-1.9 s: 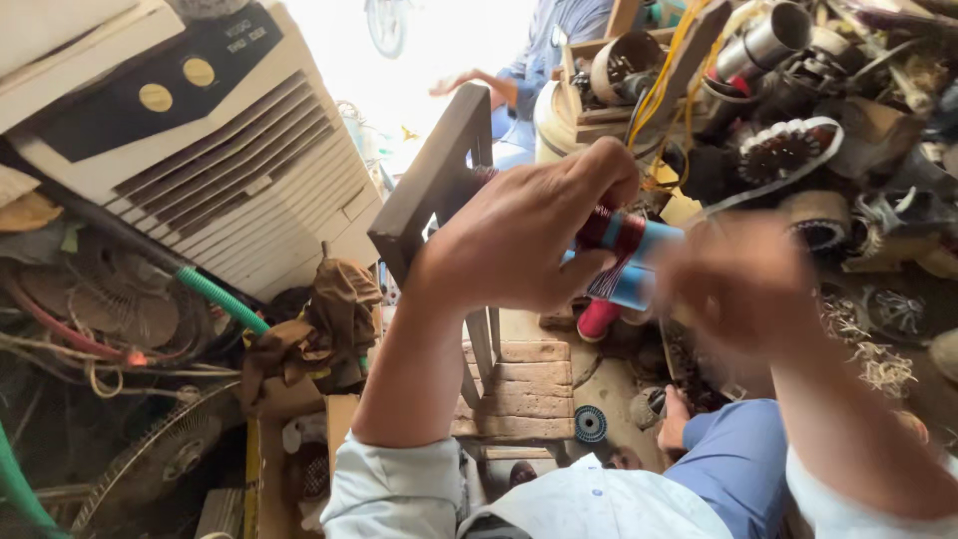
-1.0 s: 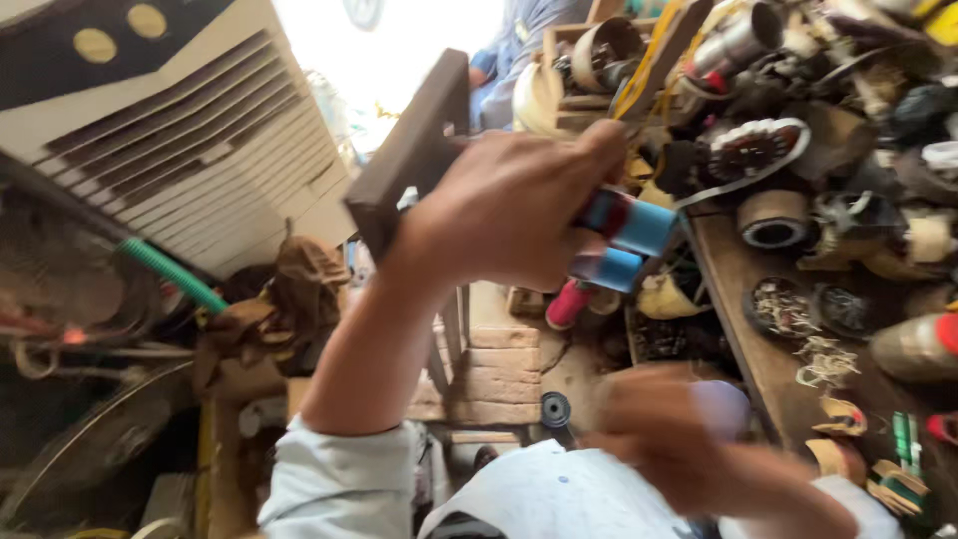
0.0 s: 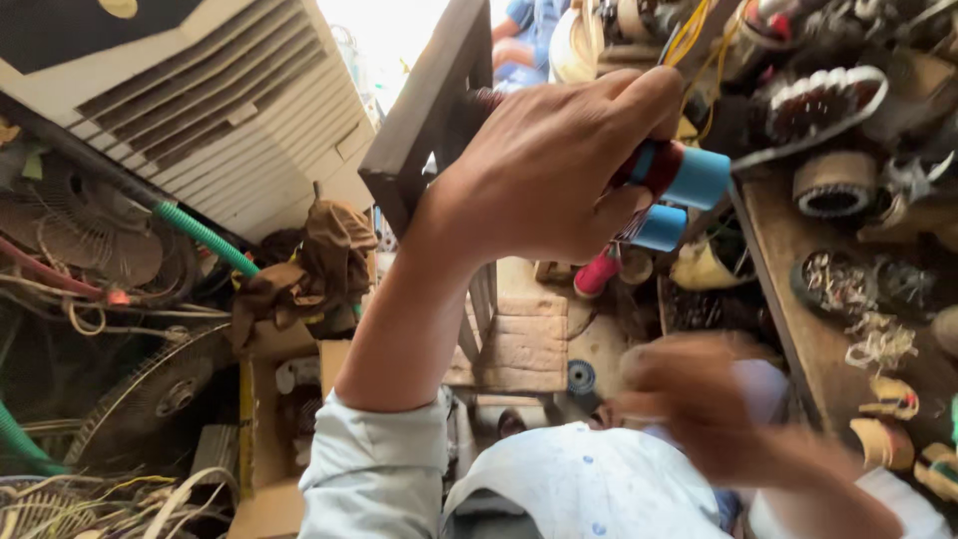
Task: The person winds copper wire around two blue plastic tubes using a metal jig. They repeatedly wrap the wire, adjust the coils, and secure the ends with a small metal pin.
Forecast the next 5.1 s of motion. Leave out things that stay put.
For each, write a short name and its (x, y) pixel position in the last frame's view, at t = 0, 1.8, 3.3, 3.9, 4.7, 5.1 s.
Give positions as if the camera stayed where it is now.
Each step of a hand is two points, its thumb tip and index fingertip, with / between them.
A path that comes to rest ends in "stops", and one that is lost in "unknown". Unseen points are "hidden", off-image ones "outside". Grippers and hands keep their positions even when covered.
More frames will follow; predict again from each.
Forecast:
metal winding jig with two blue tubes and copper coils: (467, 120) (484, 113) (490, 101) (505, 89) (506, 106) (482, 111)
left hand: (622, 184)/(643, 124) (617, 179)/(672, 106) (640, 177)/(691, 95) (665, 170)/(720, 72) (649, 196)/(693, 121) (610, 188)/(648, 118)
right hand: (615, 348)/(618, 333) (613, 231)/(606, 236) (599, 248)/(597, 249) (616, 322)/(615, 343) (673, 183)/(676, 178) (689, 237)/(699, 248)

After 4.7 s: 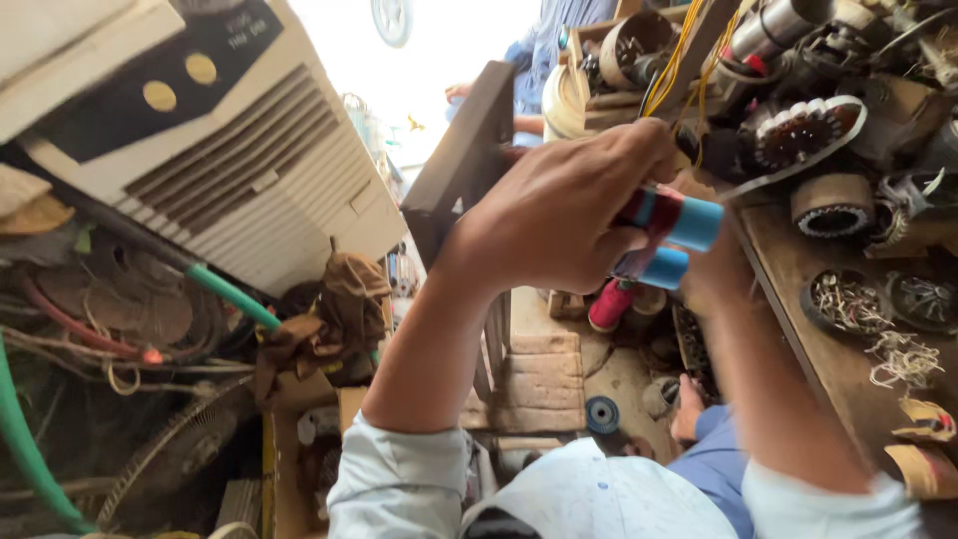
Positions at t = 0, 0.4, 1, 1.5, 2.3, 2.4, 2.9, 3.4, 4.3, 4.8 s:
metal winding jig with two blue tubes and copper coils: (491, 165) (469, 172) (476, 177) (491, 181) (468, 161) (457, 151) (471, 157) (470, 185) (335, 292) (386, 286)
left hand: (627, 233)/(654, 166) (590, 229)/(613, 167) (593, 229)/(621, 174) (608, 245)/(641, 192) (585, 208)/(619, 145) (586, 194)/(613, 124) (597, 204)/(618, 136) (594, 260)/(616, 199) (495, 455)/(451, 403) (432, 457)/(422, 434)
right hand: (658, 217)/(660, 212) (674, 267)/(685, 276) (659, 165)/(649, 163) (714, 192)/(702, 206) (604, 223)/(590, 246) (571, 322)/(566, 340) (589, 251)/(588, 263) (621, 205)/(627, 215) (513, 359)/(511, 374) (509, 388)/(507, 391)

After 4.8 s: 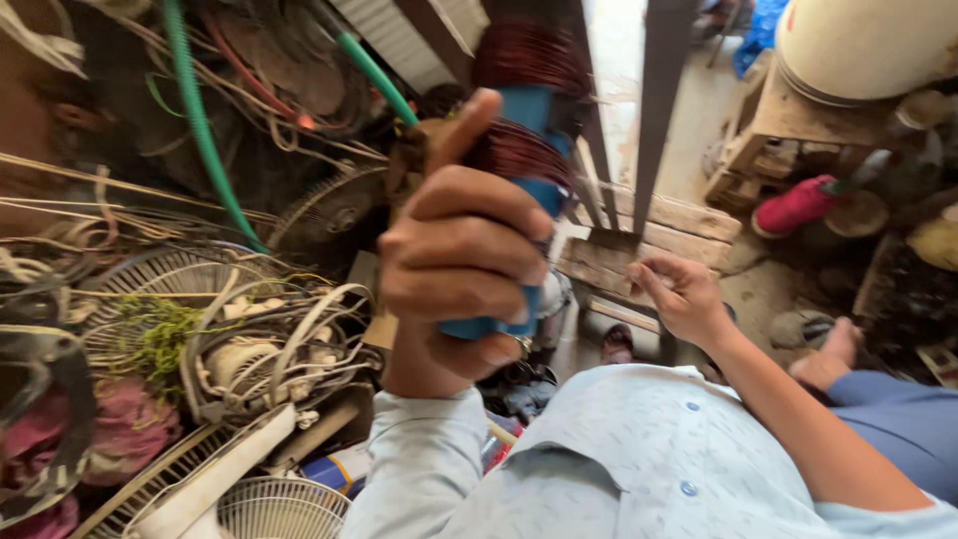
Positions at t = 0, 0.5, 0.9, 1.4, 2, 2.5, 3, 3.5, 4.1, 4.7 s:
metal winding jig with two blue tubes and copper coils: (527, 82) (523, 88) (528, 83) (536, 76) (583, 27) outside outside outside outside outside
left hand: (518, 345)/(517, 302) (539, 346)/(532, 303) (560, 339)/(519, 216) (575, 348)/(420, 247) (657, 377)/(449, 267) (632, 216)/(577, 169) (641, 201)/(602, 168) (652, 220)/(670, 105) (618, 205)/(625, 175) (611, 274)/(593, 154)
right hand: (636, 269)/(631, 271) (530, 285)/(569, 253) (554, 276)/(576, 257) (573, 284)/(597, 275) (740, 245)/(757, 212) (728, 180)/(840, 122) (686, 177)/(748, 162) (634, 166)/(649, 165) (603, 199)/(624, 190) (625, 180)/(622, 169)

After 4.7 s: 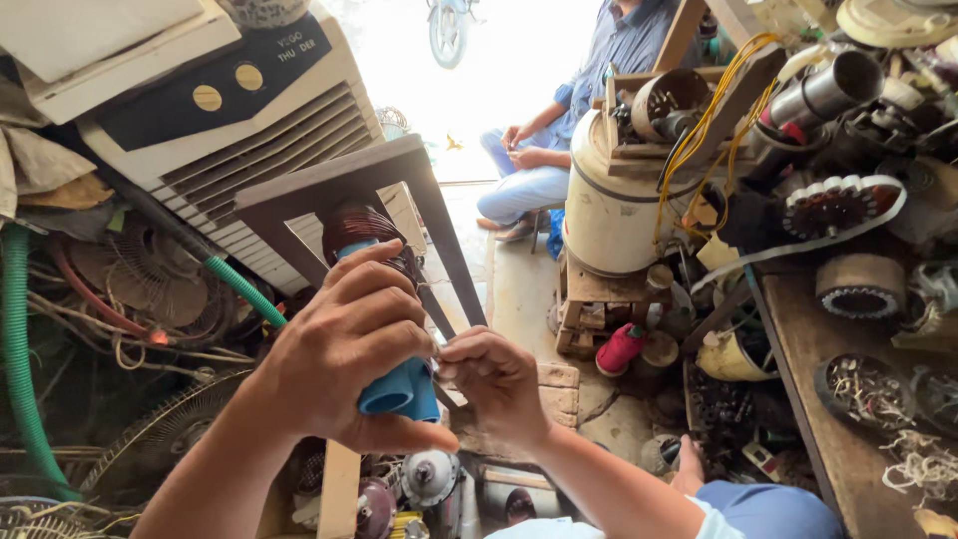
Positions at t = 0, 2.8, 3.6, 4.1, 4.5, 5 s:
metal winding jig with two blue tubes and copper coils: (367, 237) (416, 232) (325, 217) (331, 243) stops
left hand: (435, 444)/(410, 361) (463, 372)/(432, 343) (414, 350)/(388, 339) (431, 384)/(402, 365) stops

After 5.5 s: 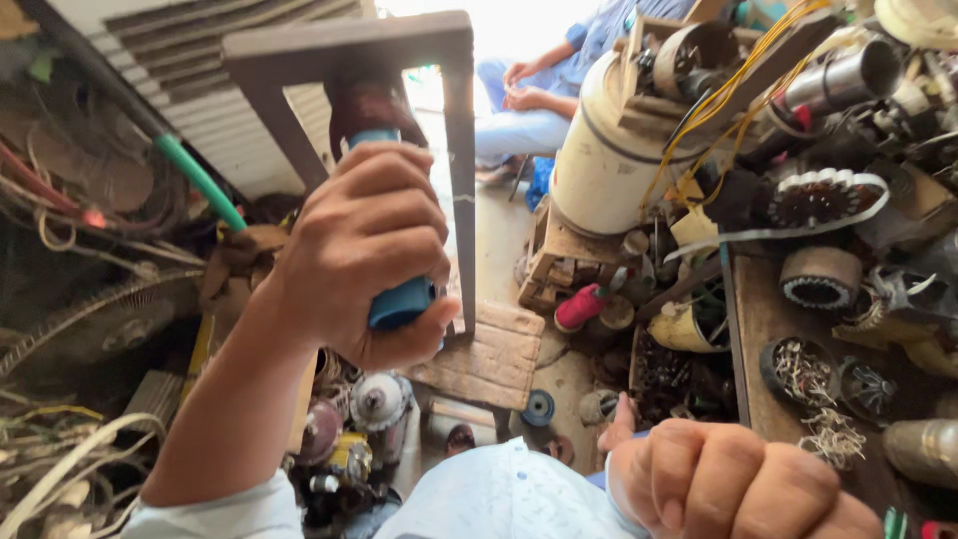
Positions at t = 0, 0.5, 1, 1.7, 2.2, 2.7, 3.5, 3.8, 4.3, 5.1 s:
metal winding jig with two blue tubes and copper coils: (374, 120) (376, 124) (397, 139) (377, 151) (377, 153) (379, 162) (377, 155) (378, 153) (375, 153) (370, 153)
short thin metal tie wire: hidden (493, 266) (456, 254) (446, 275) (437, 292) (445, 326) (470, 310) (481, 306) (473, 293) (476, 294)
left hand: (455, 302)/(428, 279) (449, 299)/(422, 277) (448, 312)/(428, 295) (373, 349)/(440, 306) (417, 334)/(448, 320) (404, 358)/(437, 324) (429, 347)/(463, 305) (451, 320)/(463, 303) (444, 322)/(440, 317) (436, 324)/(442, 315)
right hand: (856, 525)/outside (519, 260)/(529, 260) (471, 254)/(479, 246) (443, 290)/(443, 270) (449, 299)/(455, 297) (420, 351)/(451, 331) (466, 313)/(471, 309) (485, 289)/(500, 284) (449, 335)/(458, 317) (502, 306)/(515, 272)

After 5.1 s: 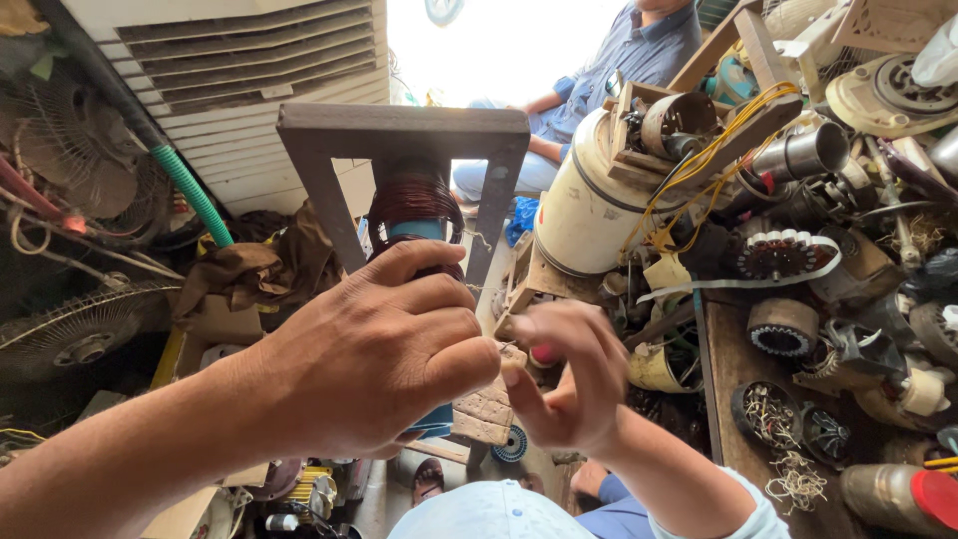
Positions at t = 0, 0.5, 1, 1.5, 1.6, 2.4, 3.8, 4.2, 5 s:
metal winding jig with two blue tubes and copper coils: (415, 210) (409, 214) (405, 211) (416, 224) (412, 222) (411, 216) (462, 164) (526, 137) (480, 324)
left hand: (461, 373)/(473, 366) (472, 361)/(470, 368) (464, 372)/(460, 371) (469, 387)/(459, 387) (472, 385)/(465, 381) (473, 382)/(469, 378) (707, 274)/(620, 175) (282, 130)/(306, 94) (372, 360)/(400, 365)
right hand: (520, 358)/(534, 326) (477, 370)/(483, 351) (466, 380)/(484, 369) (476, 392)/(477, 382) (475, 388)/(472, 379) (480, 373)/(485, 362) (575, 268)/(601, 246) (624, 155)/(629, 126) (551, 228)/(542, 215)

